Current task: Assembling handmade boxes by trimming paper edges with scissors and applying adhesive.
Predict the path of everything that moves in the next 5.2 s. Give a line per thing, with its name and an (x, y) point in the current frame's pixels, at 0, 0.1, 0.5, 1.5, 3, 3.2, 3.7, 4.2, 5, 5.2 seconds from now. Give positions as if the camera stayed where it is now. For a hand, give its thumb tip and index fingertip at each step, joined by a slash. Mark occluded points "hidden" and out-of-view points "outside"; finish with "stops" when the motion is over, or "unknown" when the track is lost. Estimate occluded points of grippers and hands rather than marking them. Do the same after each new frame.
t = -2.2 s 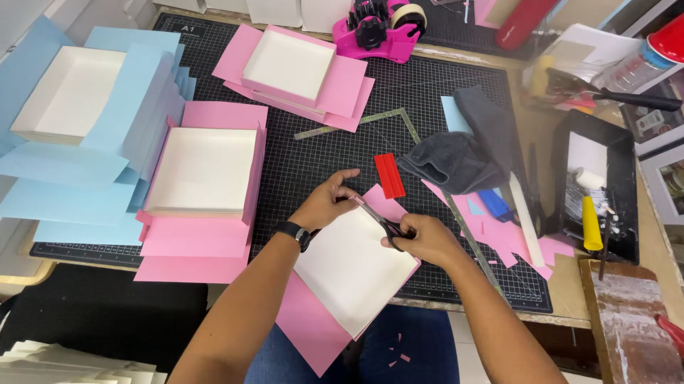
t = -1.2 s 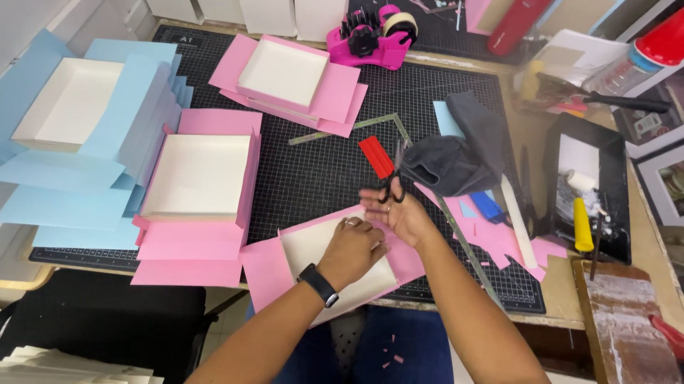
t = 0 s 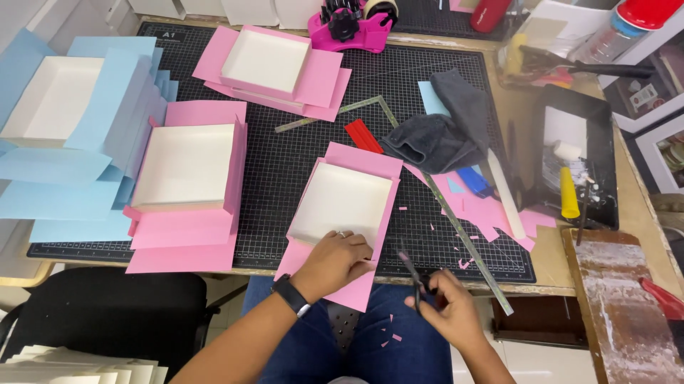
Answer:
white box with pink paper flaps: (340, 213) (341, 215) (341, 219) (339, 230) (330, 231) (336, 244) (336, 252) (343, 251) stops
black-handled scissors: (417, 281) (408, 281) (387, 272) (439, 253) (429, 246) (419, 250) (416, 252) (432, 228) (376, 206) (374, 205)
left hand: (371, 267)/(366, 264) (370, 267)/(364, 262) (374, 274)/(374, 266) (380, 242)/(380, 212) (390, 219)/(397, 216) (397, 223)/(407, 228) (394, 231)/(408, 231) (377, 218)/(402, 206) (346, 188)/(348, 159) (346, 189)/(347, 158)
right hand: (409, 301)/(430, 296) (404, 304)/(425, 289) (387, 291)/(412, 273) (429, 272)/(455, 273) (425, 268)/(442, 260) (412, 268)/(434, 257) (416, 267)/(429, 264) (427, 249)/(448, 256) (383, 225)/(396, 220) (385, 223)/(395, 219)

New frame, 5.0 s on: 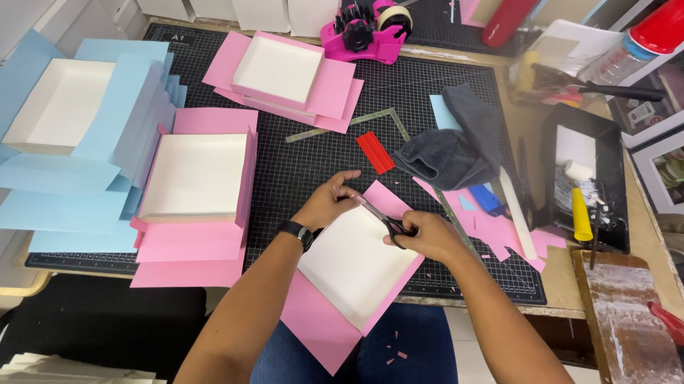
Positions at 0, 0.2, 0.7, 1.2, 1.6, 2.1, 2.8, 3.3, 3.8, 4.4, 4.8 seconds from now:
white box with pink paper flaps: (356, 269) (355, 267) (361, 267) (346, 252) (328, 238) (333, 234) (344, 258) (339, 259) (271, 228) (193, 231) (203, 230)
black-handled scissors: (387, 222) (385, 220) (435, 193) (443, 227) (495, 241) (446, 264) (398, 291) (488, 251) (510, 250) (512, 256) (512, 256)
left hand: (357, 202)/(360, 172) (357, 202)/(359, 171) (384, 228)/(384, 210) (393, 280)/(392, 276) (351, 282)/(353, 282) (384, 264)/(381, 259) (377, 300)/(367, 293) (372, 298)/(365, 293) (313, 270)/(315, 254) (273, 305)/(276, 282) (272, 339)/(274, 302)
right hand: (394, 241)/(407, 236) (396, 239)/(406, 236) (426, 214)/(434, 227) (435, 226)/(424, 243) (482, 240)/(466, 243) (428, 283)/(438, 287) (404, 309)/(420, 289) (466, 267)/(482, 277) (508, 271)/(507, 267) (309, 223)/(323, 192) (420, 233)/(452, 218)

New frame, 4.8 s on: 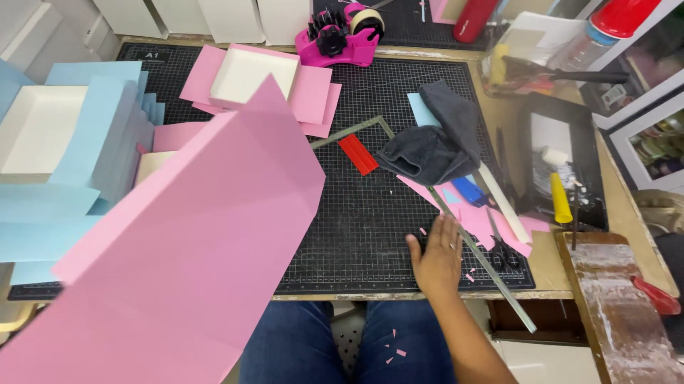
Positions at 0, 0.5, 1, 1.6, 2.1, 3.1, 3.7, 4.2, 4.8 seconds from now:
white box with pink paper flaps: (187, 256) (256, 267) (327, 244) (327, 260) (330, 253) (330, 252) (350, 260) (347, 260) (356, 256)
thin glue brush: (575, 222) (575, 222) (575, 222) (575, 222) (575, 222) (575, 222) (575, 222) (575, 222) (611, 196)
left hand: (266, 360)/(265, 322) (224, 278)/(228, 239) (341, 270)/(339, 273) (366, 311)/(359, 308) (363, 262)/(365, 259) (321, 259)/(320, 229) (333, 268)/(338, 235) (371, 220)/(382, 189) (391, 224)/(380, 186)
right hand: (409, 236)/(440, 218) (392, 234)/(424, 209) (378, 266)/(403, 232) (399, 226)/(424, 202) (462, 280)/(451, 276) (350, 258)/(352, 223) (384, 264)/(387, 228) (584, 251)/(588, 223) (617, 190)/(604, 197)

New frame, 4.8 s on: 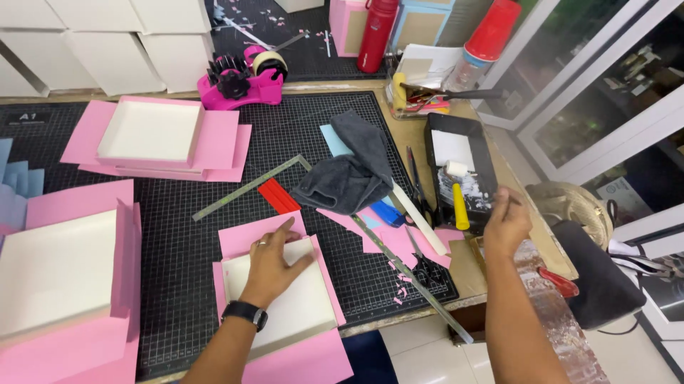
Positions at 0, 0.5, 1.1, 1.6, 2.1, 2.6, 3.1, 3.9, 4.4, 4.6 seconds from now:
white box with pink paper flaps: (280, 299) (280, 302) (278, 301) (279, 301) (280, 302) (273, 307) (275, 307) (276, 305) (255, 283) (268, 278)
thin glue brush: (500, 195) (506, 188) (508, 219) (342, 274) (343, 270) (325, 278) (252, 293) (272, 280) (405, 269) (372, 277)
left hand: (311, 258)/(295, 220) (317, 265)/(295, 221) (322, 261)/(295, 219) (321, 263)/(294, 218) (321, 264)/(294, 219) (256, 263)/(242, 229) (226, 279)/(192, 243) (222, 281)/(197, 246) (253, 295)/(233, 263) (252, 239)/(250, 191)
right hand: (503, 189)/(495, 197) (507, 183)/(504, 192) (506, 199)/(502, 205) (347, 278)/(340, 270) (349, 273)/(342, 267) (339, 283)/(329, 276) (259, 293)/(250, 290) (281, 280)/(274, 277) (418, 268)/(410, 263) (389, 282)/(381, 277)

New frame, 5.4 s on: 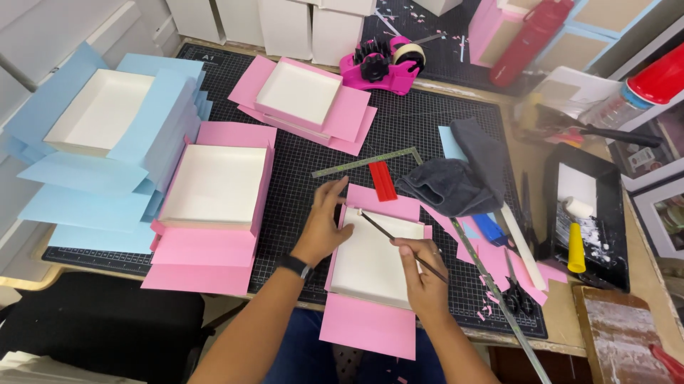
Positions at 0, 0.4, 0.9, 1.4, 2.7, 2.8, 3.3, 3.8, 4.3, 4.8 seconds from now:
thin glue brush: (403, 246) (394, 235) (390, 232) (472, 255) (472, 252) (472, 253) (474, 251) (636, 298) (593, 285) (593, 285)
dark gray cloth: (460, 177) (460, 177) (460, 177) (460, 177) (460, 177) (460, 177) (460, 177) (460, 177) (470, 180) (476, 178)
left hand: (350, 226)/(347, 179) (346, 220)/(338, 175) (346, 220)/(340, 176) (410, 233)/(417, 191) (432, 240)/(429, 191) (432, 240)/(430, 191) (426, 243)/(430, 192) (432, 204)/(431, 171) (426, 184)/(427, 193) (439, 181)/(436, 184)
right hand: (406, 250)/(395, 245) (396, 233)/(387, 231) (391, 231)/(384, 231) (476, 257)/(468, 251) (476, 255)/(468, 251) (475, 255)/(464, 250) (479, 250)/(465, 248) (633, 278)/(637, 272) (616, 305)/(618, 271) (511, 251)/(516, 236)

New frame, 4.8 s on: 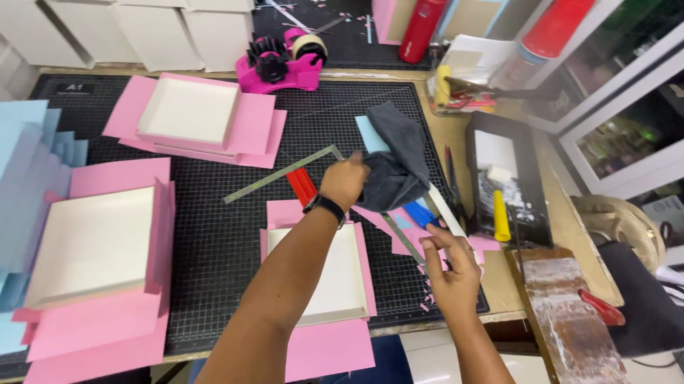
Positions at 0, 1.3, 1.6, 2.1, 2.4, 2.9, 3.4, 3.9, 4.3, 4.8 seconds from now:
white box with pink paper flaps: (315, 277) (284, 277) (282, 276) (278, 275) (277, 273) (277, 275) (280, 272) (282, 269) (281, 270) (290, 248)
red plastic scraper: (301, 187) (285, 194) (291, 165) (374, 286) (347, 297) (355, 289) (386, 293) stops
dark gray cloth: (394, 165) (378, 173) stops
left hand: (361, 176)/(358, 179) (334, 308)/(334, 292) (335, 298)/(337, 289) (335, 283)/(331, 262) (329, 283)/(328, 264) (337, 298)/(328, 266) (338, 296)/(332, 268) (334, 303)/(333, 267) (276, 353)/(280, 301) (305, 312)/(309, 274)
right hand: (428, 244)/(429, 227) (278, 179)/(309, 188) (298, 177)/(306, 170) (377, 289)/(388, 261) (356, 296)/(358, 268) (365, 286)/(374, 254) (350, 296)/(340, 296) (343, 287)/(338, 288) (338, 287)/(339, 286) (404, 253)/(402, 237)

